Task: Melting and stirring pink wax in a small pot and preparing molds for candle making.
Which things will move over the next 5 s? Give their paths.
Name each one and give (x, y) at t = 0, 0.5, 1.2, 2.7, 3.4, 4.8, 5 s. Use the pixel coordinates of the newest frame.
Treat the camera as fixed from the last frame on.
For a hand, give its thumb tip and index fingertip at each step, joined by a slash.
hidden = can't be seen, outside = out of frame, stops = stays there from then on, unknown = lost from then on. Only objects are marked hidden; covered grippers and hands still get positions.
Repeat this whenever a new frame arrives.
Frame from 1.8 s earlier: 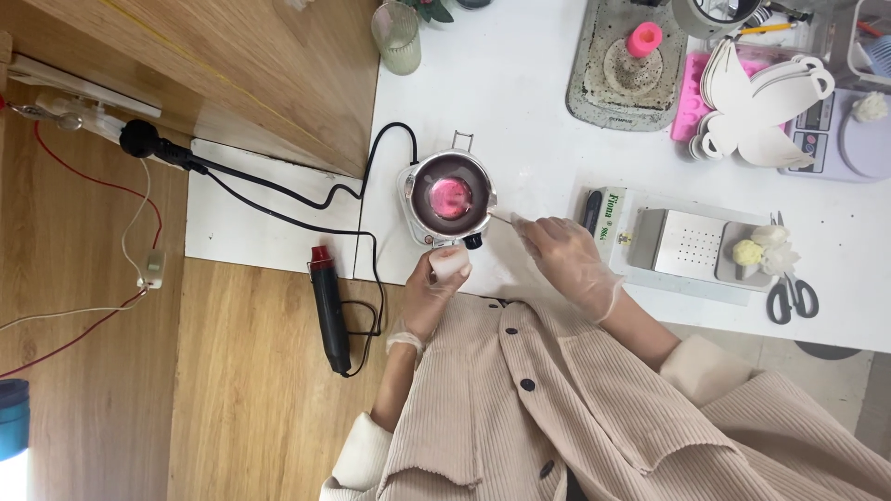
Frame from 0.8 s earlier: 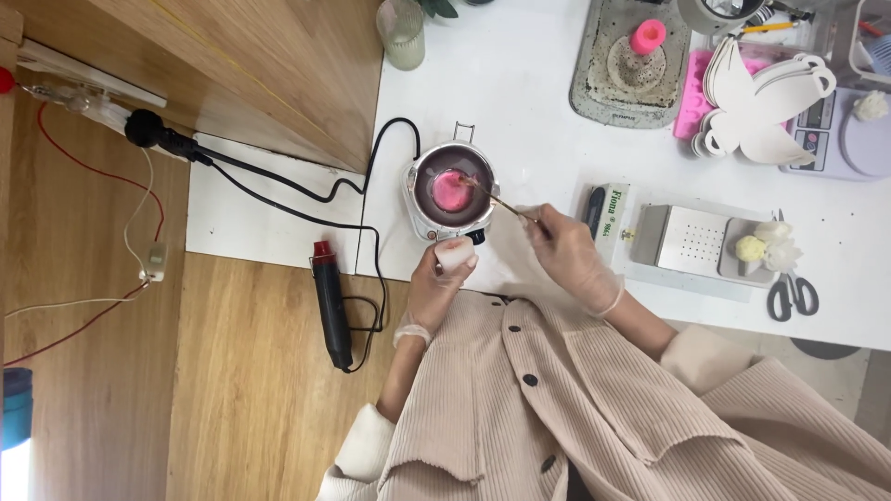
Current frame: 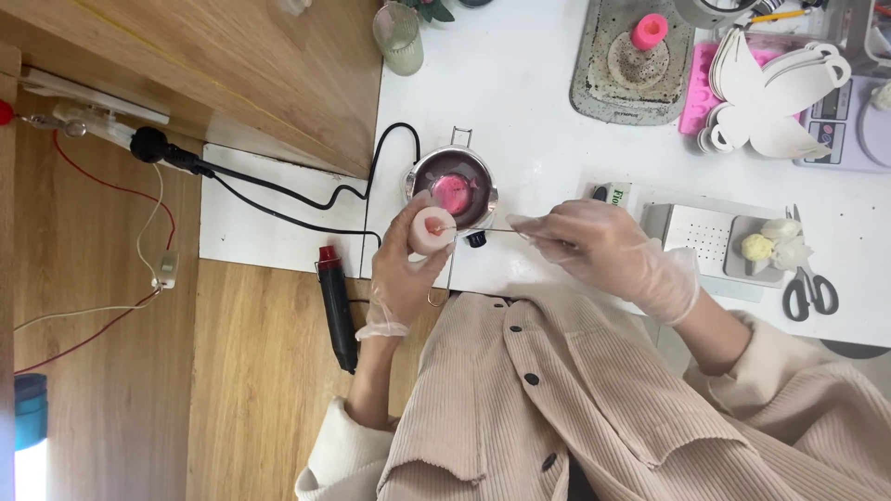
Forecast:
white cylindrical silicone mold: (432, 230) (449, 230) (451, 226) (442, 206) (432, 200) (458, 182) (456, 180)
thin gold stirring spoon: (490, 231) (479, 239) (481, 233) (468, 230) (456, 214) (514, 202) (498, 217)
left hand: (451, 245)/(422, 197) (460, 259)/(460, 205) (460, 251)/(460, 193) (475, 206)/(452, 176) (478, 203)/(439, 168) (444, 182)/(461, 156) (438, 188)/(460, 155)
right hand: (540, 241)/(521, 217) (515, 264)/(493, 242) (516, 265)/(501, 244) (497, 259)/(488, 240) (488, 242)/(476, 217) (515, 194)/(486, 193) (509, 217)/(487, 208)

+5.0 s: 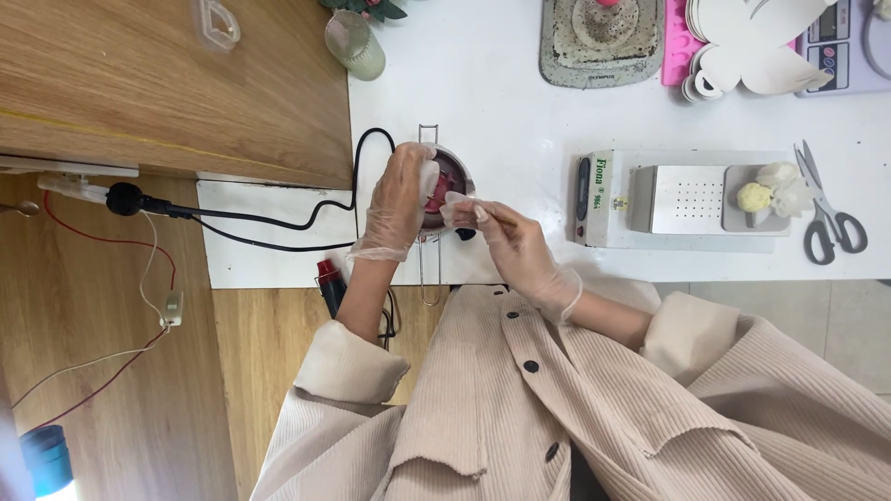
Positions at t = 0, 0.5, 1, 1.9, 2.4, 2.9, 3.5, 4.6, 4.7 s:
white cylindrical silicone mold: (429, 178) (427, 191) (426, 216) (415, 214) (399, 212) (420, 213) (419, 209) (421, 202) (422, 199)
thin gold stirring spoon: (471, 212) (483, 226) (466, 224) (492, 195) (477, 198) (444, 210) (441, 219) stops
left hand: (413, 188)/(427, 153) (414, 206)/(426, 168) (424, 238)/(428, 197) (418, 242)/(407, 206) (403, 225)/(404, 194) (434, 230)/(427, 197) (442, 222)/(435, 189) (443, 210)/(431, 183) (444, 207)/(431, 178)
right hand: (481, 210)/(459, 203) (475, 226)/(459, 216) (478, 234)/(463, 221) (496, 198)/(482, 191) (504, 197)/(489, 194) (481, 231)/(454, 206) (466, 240)/(442, 215) stops

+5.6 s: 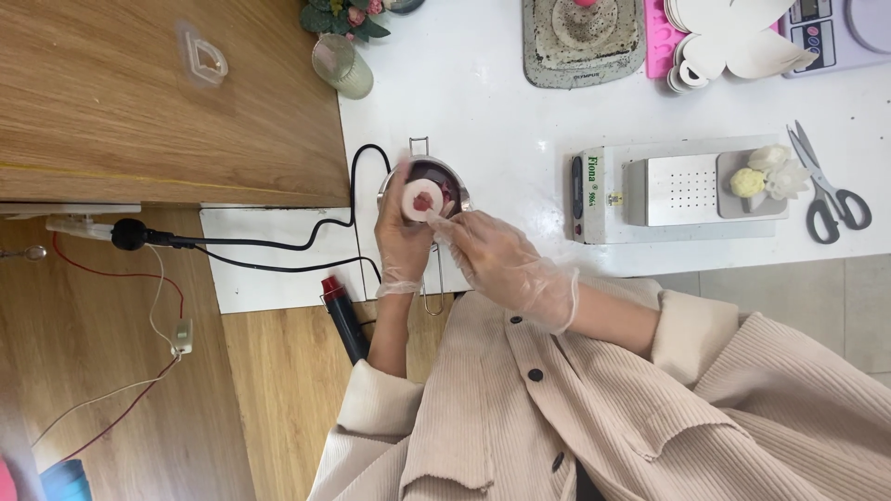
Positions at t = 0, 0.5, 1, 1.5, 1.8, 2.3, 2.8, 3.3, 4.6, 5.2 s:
white cylindrical silicone mold: (422, 200) (412, 203) (414, 208) (413, 217) (414, 214) (413, 213) (419, 211) (413, 206) (402, 203) (404, 210)
thin gold stirring spoon: (437, 218) (425, 224) (431, 219) (427, 230) (428, 228) (435, 223) (438, 221) (427, 217) (418, 219) (418, 223)
left hand: (451, 208)/(406, 162) (446, 198)/(407, 180) (440, 219)/(416, 185) (434, 231)/(423, 194) (433, 228)/(423, 190) (440, 228)/(410, 193) (449, 223)/(412, 186) (439, 202)/(401, 192) (429, 197)/(387, 194) (431, 207)/(391, 194)
right hand: (450, 244)/(435, 215) (451, 253)/(426, 222) (467, 245)/(424, 222) (471, 251)/(430, 234) (470, 249)/(434, 241) (478, 254)/(431, 229) (463, 255)/(433, 227) (457, 253)/(429, 221) (457, 249)/(419, 222) (465, 255)/(417, 235)

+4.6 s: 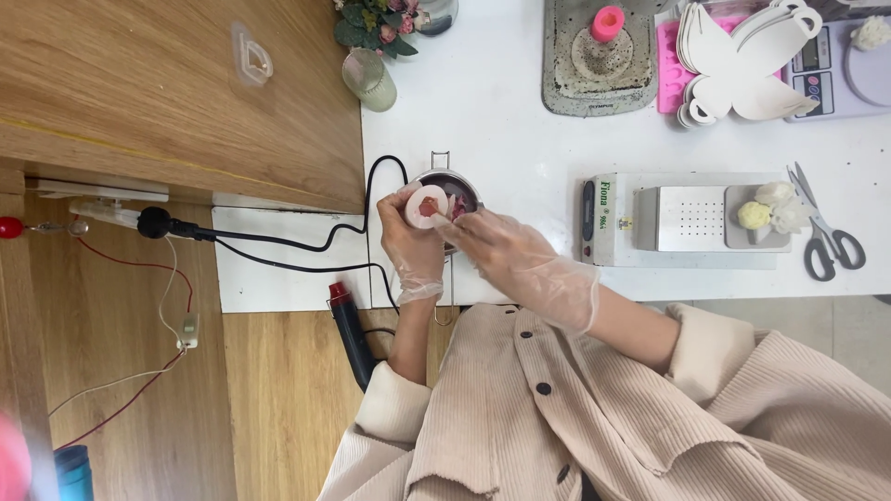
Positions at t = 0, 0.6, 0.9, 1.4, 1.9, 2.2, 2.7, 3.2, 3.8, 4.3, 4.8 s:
white cylindrical silicone mold: (426, 206) (426, 213) (430, 211) (433, 206) (436, 209) (437, 207) (431, 212) (433, 208) (433, 200) (436, 216) (443, 220)
thin gold stirring spoon: (444, 220) (444, 224) (441, 229) (450, 219) (449, 226) (450, 223) (462, 221) (474, 223) (499, 226) (490, 229) (489, 239)
left hand: (452, 201)/(412, 195) (453, 212)/(415, 196) (454, 213)/(424, 186) (453, 206)/(419, 184) (450, 209)/(429, 187) (449, 209)/(428, 186) (454, 213)/(426, 183) (446, 216)/(433, 173) (418, 202)/(437, 167) (449, 233)/(420, 212) (459, 235)/(431, 214)
right hand: (479, 252)/(446, 222) (487, 259)/(443, 234) (473, 265)/(441, 238) (485, 262)/(452, 221) (483, 260)/(451, 229) (476, 256)/(454, 227) (482, 238)/(468, 219) (488, 234)/(469, 224) (510, 230)/(488, 221) (497, 240)/(481, 211) (495, 249)/(477, 225)

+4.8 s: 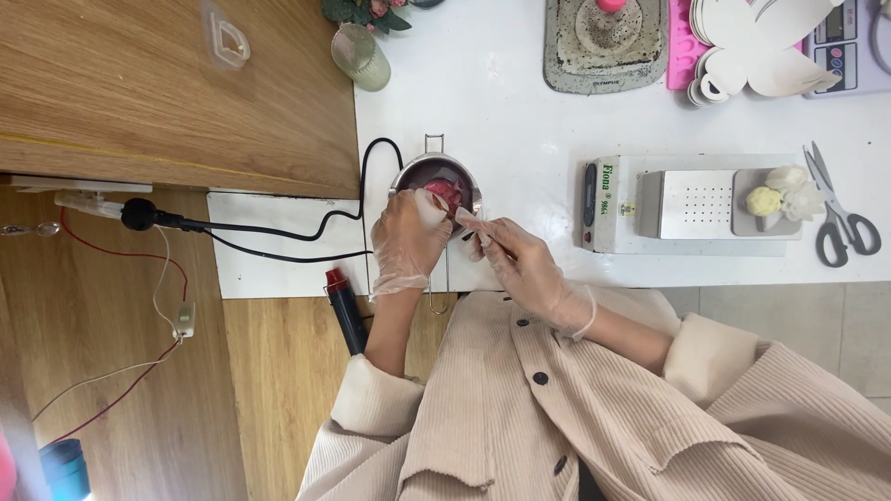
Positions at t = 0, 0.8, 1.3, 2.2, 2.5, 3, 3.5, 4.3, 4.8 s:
white cylindrical silicone mold: (430, 209) (422, 212) (430, 216) (423, 292) (441, 283) stops
thin gold stirring spoon: (476, 230) (492, 226) (471, 231) (472, 219) (476, 208) (465, 224) stops
left hand: (447, 224)/(418, 203) (437, 227)/(415, 192) (451, 226)/(423, 197) (449, 305)/(435, 274) (464, 294)/(449, 269) (460, 293)/(444, 269) (454, 290)/(439, 268) stops
right hand: (482, 240)/(463, 215) (495, 237)/(480, 211) (478, 245)/(459, 217) (491, 226)/(479, 216) (493, 214)/(485, 207) (483, 236)/(479, 228) (486, 235)/(479, 218) stops

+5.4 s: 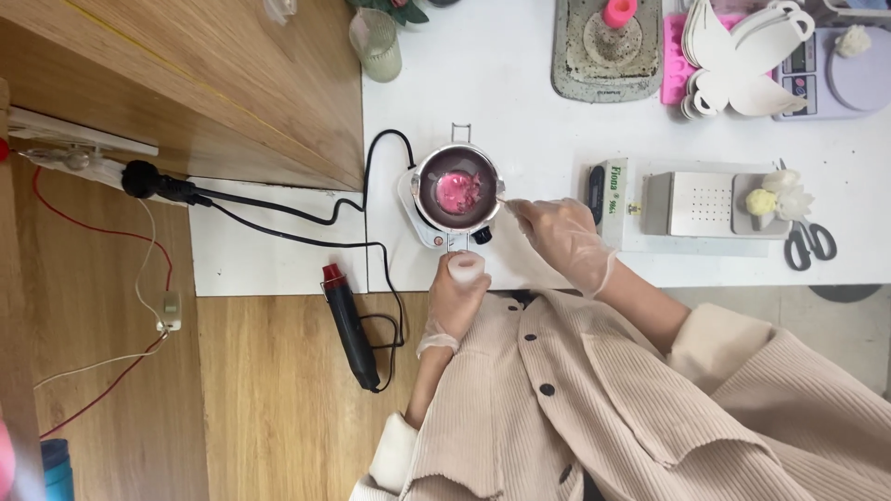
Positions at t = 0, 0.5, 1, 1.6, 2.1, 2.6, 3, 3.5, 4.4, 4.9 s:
thin gold stirring spoon: (501, 202) (480, 179) (474, 173) (469, 166) (476, 161) (472, 165) (474, 167) (471, 171) (477, 165) (484, 173)
right hand: (519, 215)/(517, 207) (493, 188)/(488, 173) (488, 161)/(486, 166) (490, 154)/(484, 160) (484, 157)/(478, 162) (477, 159)/(470, 168) (472, 162)/(462, 167) (477, 158)/(474, 168) (484, 166)/(478, 175) (494, 162)/(488, 169)

